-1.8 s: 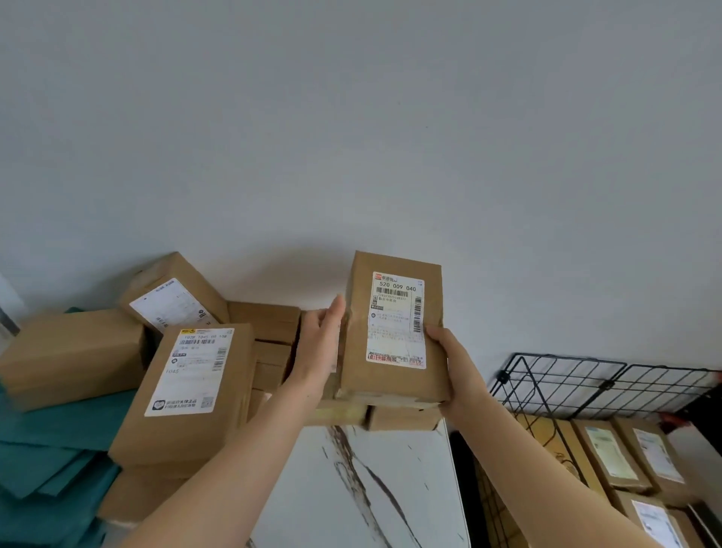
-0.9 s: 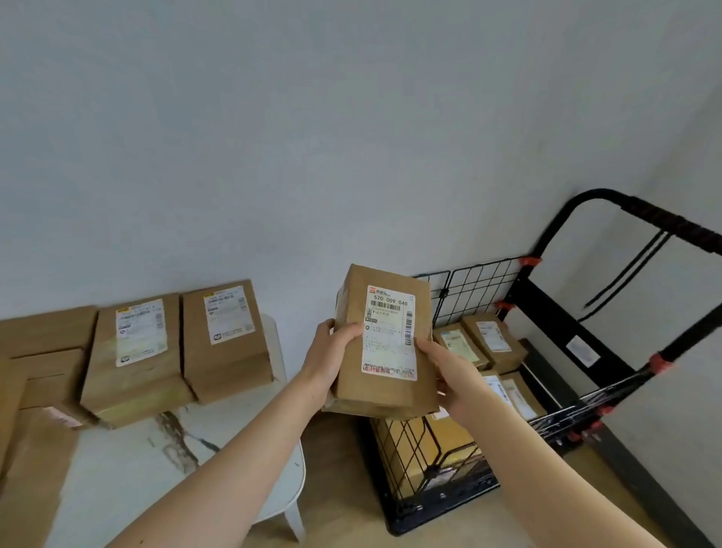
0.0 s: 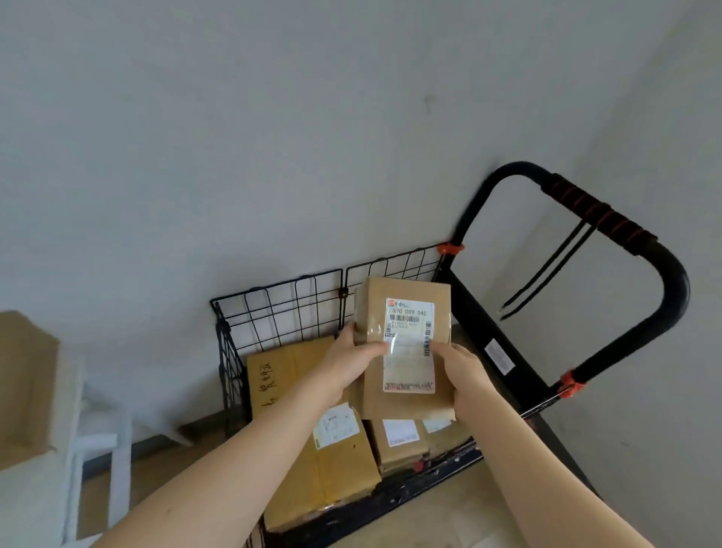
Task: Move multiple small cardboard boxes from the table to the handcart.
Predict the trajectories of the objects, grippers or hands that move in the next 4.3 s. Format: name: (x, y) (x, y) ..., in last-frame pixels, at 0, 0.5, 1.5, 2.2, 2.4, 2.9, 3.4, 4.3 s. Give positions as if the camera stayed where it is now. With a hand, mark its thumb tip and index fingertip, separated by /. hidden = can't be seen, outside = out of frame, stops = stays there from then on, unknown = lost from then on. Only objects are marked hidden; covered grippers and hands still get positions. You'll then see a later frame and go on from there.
small cardboard box with red-marked label: (406, 348) (437, 367) (439, 405) (435, 398) stops
left hand: (388, 343)/(372, 328) (423, 355)/(412, 351) (429, 391)/(414, 399) (418, 386)/(403, 384) (400, 379)/(392, 379) (318, 391)/(312, 377) outside outside
right hand: (428, 344)/(427, 343) (454, 349)/(456, 353) (455, 387)/(456, 397) (449, 389)/(448, 378) (444, 387)/(439, 379) (361, 384)/(359, 389) (115, 486)/(100, 488) outside

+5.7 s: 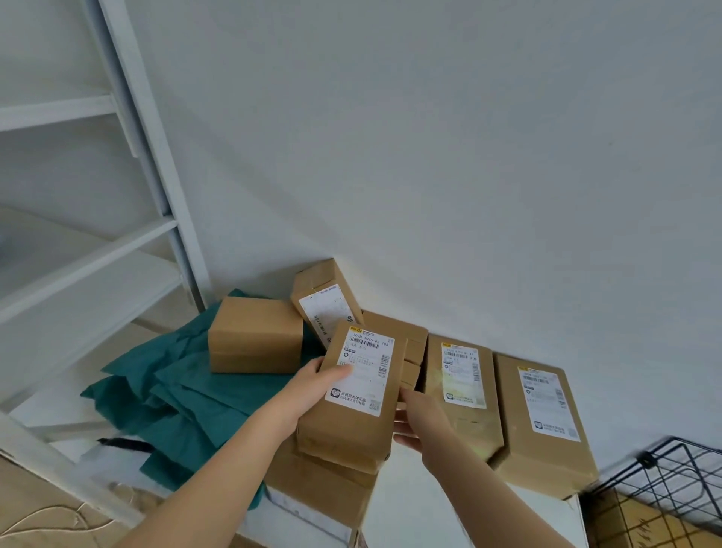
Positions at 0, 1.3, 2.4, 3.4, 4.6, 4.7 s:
small cardboard box with yellow-marked label: (354, 390) (618, 461) outside (717, 547) (693, 534) (693, 534)
left hand: (352, 367)/(343, 361) (598, 420)/(583, 413) outside (700, 536)/(669, 520) outside outside
right hand: (401, 391)/(389, 400) (664, 471)/(625, 464) outside outside outside outside

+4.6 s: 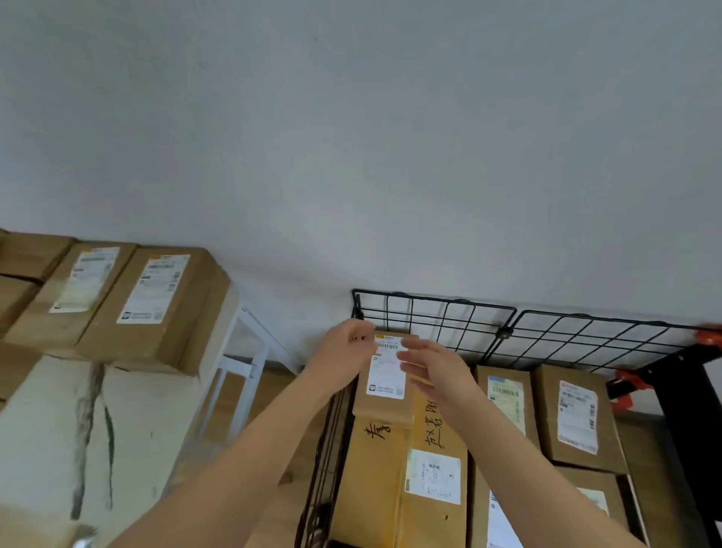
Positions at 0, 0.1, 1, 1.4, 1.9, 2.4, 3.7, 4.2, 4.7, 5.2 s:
cardboard box with yellow-marked label: (158, 305) (158, 305) (158, 305) (158, 305) (188, 309) (195, 314) (464, 378) (476, 384) (457, 385) (446, 371)
left hand: (376, 337)/(376, 318) (358, 331)/(360, 311) (111, 286)/(125, 270) (105, 291)/(112, 270) (143, 306)/(152, 300) (156, 307)/(162, 307) (429, 372)/(417, 349) (441, 391)/(445, 374) (433, 393)/(428, 375) (416, 368)/(418, 345)
right hand: (408, 356)/(399, 344) (399, 349)/(388, 338) (189, 309)/(175, 303) (168, 312)/(196, 300) (174, 323)/(182, 323) (171, 323)/(192, 325) (477, 417)/(495, 391) (493, 403)/(510, 391) (476, 404)/(482, 390) (487, 387)/(486, 368)

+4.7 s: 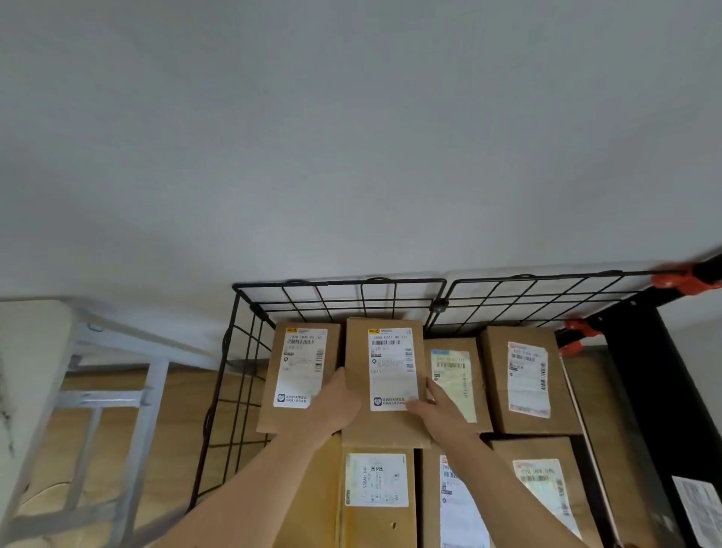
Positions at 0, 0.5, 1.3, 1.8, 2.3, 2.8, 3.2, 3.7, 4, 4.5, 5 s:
left hand: (355, 399)/(351, 373) (311, 390)/(317, 354) outside outside outside outside outside outside outside outside outside
right hand: (408, 402)/(416, 379) (410, 395)/(410, 365) outside outside outside outside outside outside outside outside outside

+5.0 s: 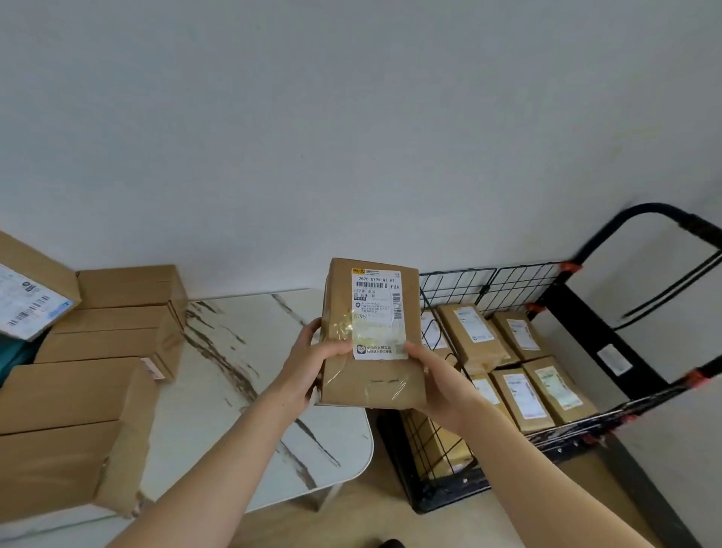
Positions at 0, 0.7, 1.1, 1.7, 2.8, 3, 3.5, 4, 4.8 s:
taped cardboard box with yellow-stained label: (373, 332) (516, 321) (492, 381) (464, 406) (461, 389) stops
small cardboard box with blue-marked label: (65, 475) (65, 475) (65, 475) (65, 475) (65, 475) (65, 475) (65, 475) (65, 475) (36, 487)
left hand: (354, 343)/(333, 318) (526, 312)/(502, 307) (494, 359)/(482, 371) (453, 399)/(441, 401) (450, 318)/(447, 311) (401, 337)/(404, 327) (188, 443)/(196, 418) outside outside
right hand: (400, 346)/(389, 347) (542, 327)/(535, 316) (517, 375)/(505, 372) (486, 396)/(473, 396) (479, 332)/(469, 328) (435, 344)/(425, 340) (297, 417)/(276, 419) (96, 408)/(74, 407) outside

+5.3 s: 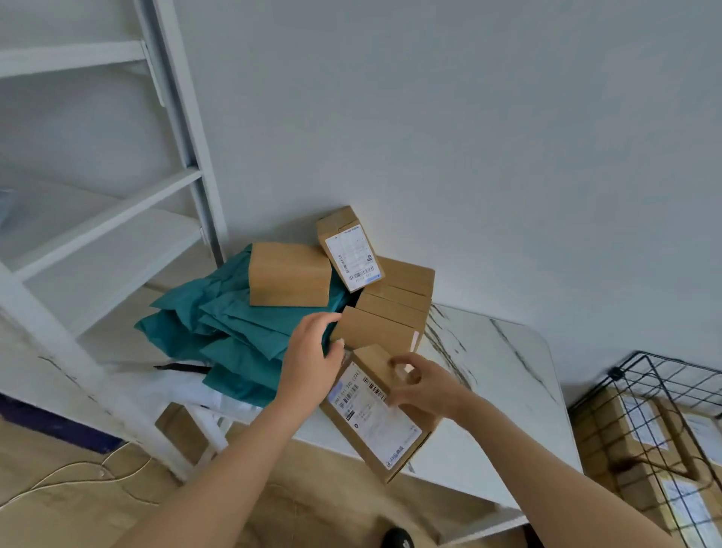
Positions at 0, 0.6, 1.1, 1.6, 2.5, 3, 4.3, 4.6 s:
small cardboard box with blue-marked label: (376, 412) (499, 420) outside outside outside outside outside outside
left hand: (340, 335)/(341, 309) (497, 389)/(478, 382) outside outside outside outside/(717, 509) outside outside/(710, 421)
right hand: (384, 399)/(385, 362) (536, 422)/(527, 410) outside outside outside outside outside outside

